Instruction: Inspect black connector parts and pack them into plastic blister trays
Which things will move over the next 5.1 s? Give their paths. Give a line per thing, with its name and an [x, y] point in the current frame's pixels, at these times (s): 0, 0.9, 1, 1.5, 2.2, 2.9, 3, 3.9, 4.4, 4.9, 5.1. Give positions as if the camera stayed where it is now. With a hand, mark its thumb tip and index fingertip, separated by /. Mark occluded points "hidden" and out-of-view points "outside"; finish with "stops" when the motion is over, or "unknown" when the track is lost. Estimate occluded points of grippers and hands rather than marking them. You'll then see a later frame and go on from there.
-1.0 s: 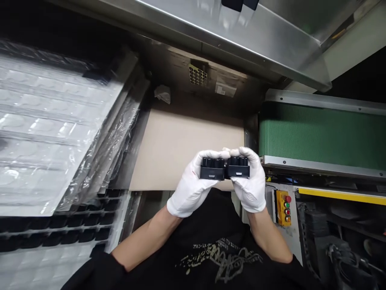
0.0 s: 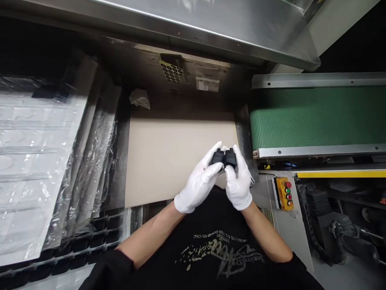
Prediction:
black plastic connector: [230, 159] [239, 180] [236, 181] [225, 176] [229, 171] [229, 184] [229, 186] [223, 186] [234, 174] [232, 173] [231, 172]
black plastic connector: [217, 158] [210, 184] [211, 184] [211, 175] [198, 175] [195, 195] [194, 198] [198, 189] [202, 191] [197, 188] [193, 190]
left hand: [221, 164]/[224, 143] [227, 188]/[211, 151] [224, 182]/[211, 150] [214, 172]/[211, 159] [208, 180]/[205, 170] [216, 198]/[216, 184] [215, 200]/[215, 186] [212, 196]/[212, 183] [215, 194]/[217, 184] [210, 189]/[212, 179] [206, 188]/[209, 181]
right hand: [229, 166]/[235, 145] [236, 180]/[254, 159] [236, 180]/[253, 159] [227, 178]/[221, 158] [227, 177]/[225, 167] [221, 187]/[214, 175] [222, 187]/[213, 177] [217, 183]/[213, 181] [232, 178]/[236, 173] [232, 172]/[231, 172] [232, 172]/[232, 169]

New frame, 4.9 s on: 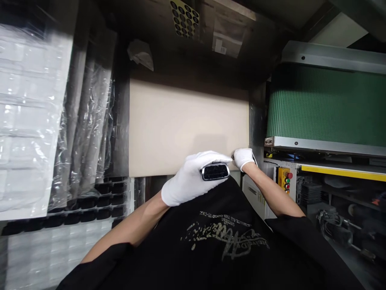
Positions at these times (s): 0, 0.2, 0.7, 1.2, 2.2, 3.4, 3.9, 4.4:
black plastic connector: [215, 172] [213, 173] [218, 173] [215, 176] hidden [226, 158] stops
left hand: [227, 174]/[233, 165] [225, 172]/[231, 166] [226, 171]/[232, 166] [222, 171]/[230, 168] [228, 162]/[227, 159] [242, 260]/[240, 243] outside/[200, 263] outside
right hand: [239, 157]/[238, 157] [241, 158]/[242, 155] [215, 185]/[209, 188] [224, 188]/[240, 198] [241, 188]/[243, 191] [238, 233]/[241, 234] [200, 253]/[205, 254] [155, 279]/[174, 278]

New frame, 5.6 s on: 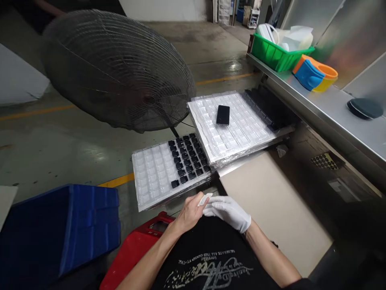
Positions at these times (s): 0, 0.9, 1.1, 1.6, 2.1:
white work gloves: [205, 201] [169, 198] [160, 200] [112, 196] [114, 177]
left hand: [206, 198]/[198, 206] [170, 200]/[171, 202] [163, 197]/[164, 200] [110, 180]/[120, 187] [124, 160]/[120, 165]
right hand: [213, 206]/[203, 202] [173, 197]/[171, 201] [149, 199]/[158, 201] [103, 181]/[98, 192] [144, 198]/[152, 183]

